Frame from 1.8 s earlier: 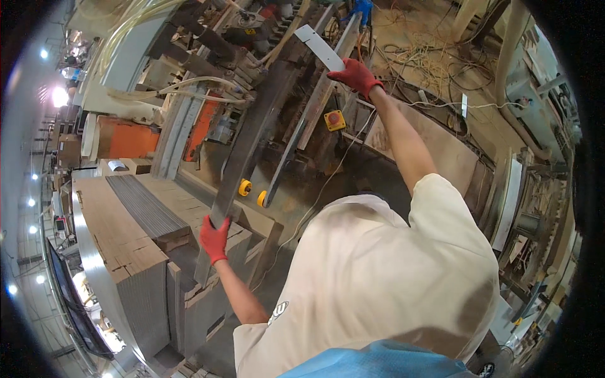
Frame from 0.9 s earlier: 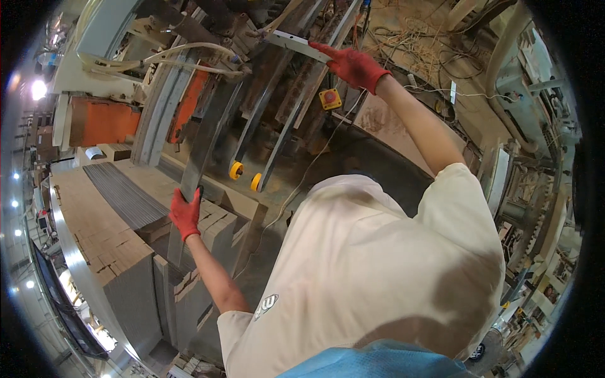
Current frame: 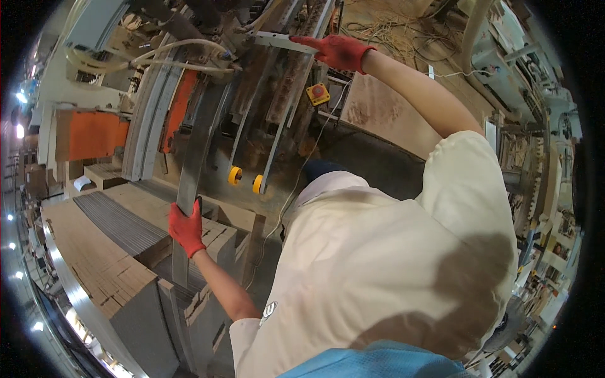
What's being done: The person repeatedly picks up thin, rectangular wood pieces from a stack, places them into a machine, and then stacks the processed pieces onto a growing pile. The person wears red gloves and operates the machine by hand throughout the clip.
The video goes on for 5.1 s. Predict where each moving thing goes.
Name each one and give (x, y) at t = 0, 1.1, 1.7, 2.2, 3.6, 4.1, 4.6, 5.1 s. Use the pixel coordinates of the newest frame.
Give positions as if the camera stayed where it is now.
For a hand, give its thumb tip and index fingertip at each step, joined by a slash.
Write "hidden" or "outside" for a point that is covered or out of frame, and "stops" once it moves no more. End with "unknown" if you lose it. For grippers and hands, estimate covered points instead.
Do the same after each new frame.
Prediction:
short white board: (287, 43) (284, 42) (283, 40) (282, 43) (307, 22) stops
long grey wood strip: (195, 161) (192, 161) (191, 170) (193, 162) (224, 185) (295, 223) (337, 274) (401, 296)
left hand: (197, 200)/(181, 207) (195, 205)/(176, 208) (194, 208)/(178, 211) (196, 202)/(180, 208) (238, 213)/(214, 212) (320, 286)/(313, 295) (380, 290)/(375, 308) (424, 261)/(431, 267)
right hand: (318, 55)/(293, 37) (324, 64)/(294, 40) (319, 66)/(294, 39) (321, 65)/(293, 40) (321, 29)/(317, 20) (289, 190)/(281, 170) (260, 254)/(255, 254) (347, 276)/(342, 276)

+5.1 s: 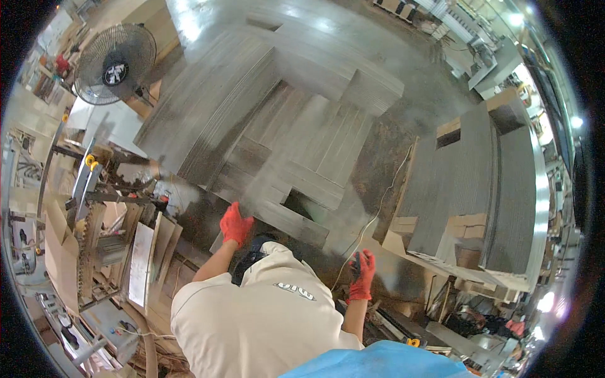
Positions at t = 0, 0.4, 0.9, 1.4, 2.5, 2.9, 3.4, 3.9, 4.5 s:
long grey wood strip: (279, 172) (234, 141) (243, 120) hidden hidden hidden hidden hidden hidden
long grey wood strip: hidden hidden hidden hidden (500, 210) (499, 215) (490, 254) (479, 268) (412, 374)
left hand: (250, 218)/(238, 203) (230, 166)/(217, 156) (238, 178)/(231, 170) (293, 227)/(292, 218) (466, 271)/(476, 256) (475, 255)/(478, 247) (456, 279)/(456, 276) (445, 283)/(446, 281) (423, 305)/(438, 304)
right hand: (361, 254)/(363, 251) (344, 249)/(346, 246) (346, 258)/(350, 255) (405, 326)/(412, 329) (399, 356)/(393, 358) (394, 357)/(390, 358) (393, 360)/(387, 361) (394, 357)/(391, 357) outside

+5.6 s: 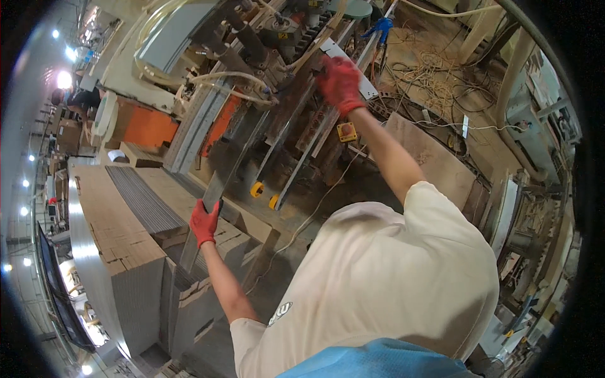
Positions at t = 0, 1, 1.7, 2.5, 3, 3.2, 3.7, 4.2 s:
short white board: (348, 67) (323, 83) (319, 82) (320, 83) (318, 82) stops
left hand: (219, 202)/(206, 205) (219, 199)/(206, 201) (215, 200)/(202, 198) (219, 202)/(202, 200) (218, 203)/(201, 201) (218, 203)/(201, 202) (217, 202)/(202, 200) (221, 196)/(202, 188)
right hand: (321, 76)/(326, 60) (348, 95)/(327, 76) (342, 94)/(323, 75) (347, 101)/(323, 76) (347, 101)/(323, 77) (350, 103)/(324, 80) (343, 104)/(319, 79) (341, 100)/(320, 77)

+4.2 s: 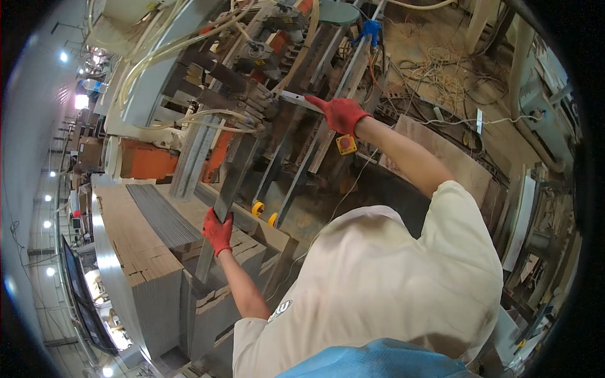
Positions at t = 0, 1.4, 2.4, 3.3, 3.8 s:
short white board: (304, 102) (338, 81) stops
long grey wood strip: (233, 177) (302, 262) (401, 359) (389, 364) hidden
left hand: (230, 215)/(213, 208) (284, 322)/(289, 334) (424, 323)/(433, 327) (405, 313)/(410, 320) (327, 280)/(323, 283)
right hand: (332, 116)/(309, 95) (285, 152)/(282, 130) (300, 302)/(296, 299) (315, 303)/(308, 300) (271, 200)/(265, 193)

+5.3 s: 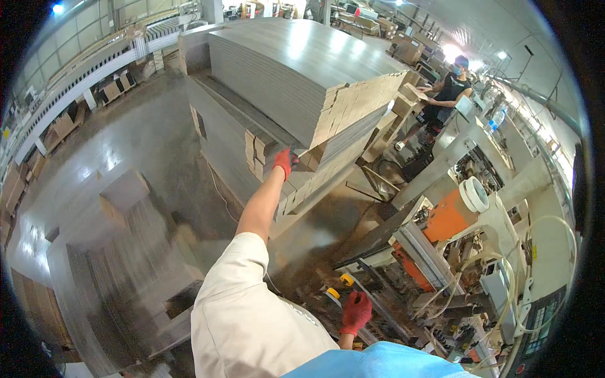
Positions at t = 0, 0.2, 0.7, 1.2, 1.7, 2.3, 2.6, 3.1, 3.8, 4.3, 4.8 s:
short white board: (409, 359) (409, 359) (409, 359) (409, 359) (409, 359) (405, 354) (412, 348) (407, 342) stops
long grey wood strip: (244, 112) (240, 117) (277, 202) (318, 147) (344, 277) (364, 261) (374, 249) stops
left hand: (289, 145)/(294, 149) (290, 159)/(291, 163) (285, 210)/(290, 199) (270, 231)/(263, 216) (297, 254)/(309, 239) (331, 239)/(343, 229) (345, 235)/(351, 224) (346, 239)/(351, 227) (348, 240)/(354, 228) (347, 235)/(356, 223) (350, 235)/(357, 225)
right hand: (355, 293)/(356, 297) (354, 289)/(354, 294) (354, 291)/(355, 295) (360, 291)/(368, 284) (382, 316)/(386, 317) (390, 355)/(393, 356) (387, 356)/(403, 354) (386, 353)/(407, 343) (388, 354)/(408, 342) (388, 350)/(407, 339) (386, 353)/(408, 337)

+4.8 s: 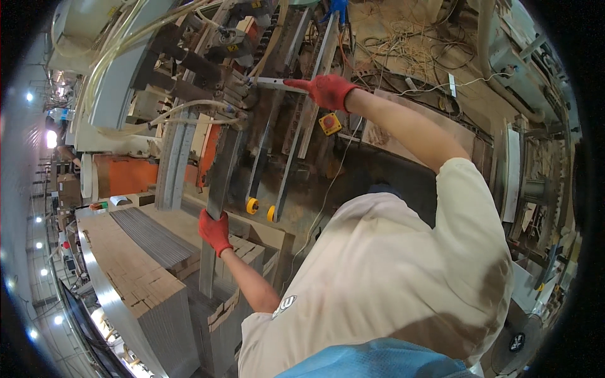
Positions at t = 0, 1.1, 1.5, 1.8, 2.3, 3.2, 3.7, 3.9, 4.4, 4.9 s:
short white board: (283, 85) (283, 85) (281, 85) (286, 86) (307, 58) (306, 67) hidden hidden hidden hidden
long grey wood strip: (220, 178) (222, 175) (218, 180) (218, 178) (234, 175) (344, 277) (396, 311) (405, 325) (445, 327) (449, 327)
left hand: (221, 211)/(209, 211) (223, 212)/(206, 207) (224, 215)/(206, 207) (223, 215)/(206, 207) (239, 222)/(220, 214) (368, 319)/(368, 326) (429, 285)/(425, 302) (439, 282)/(441, 293) (450, 301)/(457, 305) (421, 317)/(419, 315)
right hand: (318, 91)/(286, 80) (317, 96)/(287, 81) (316, 96)/(292, 80) (316, 95)/(295, 80) (315, 61)/(309, 48) (282, 148)/(274, 158) (279, 277)/(259, 267) (337, 299)/(342, 299) (403, 280)/(407, 273) (410, 309)/(413, 305)

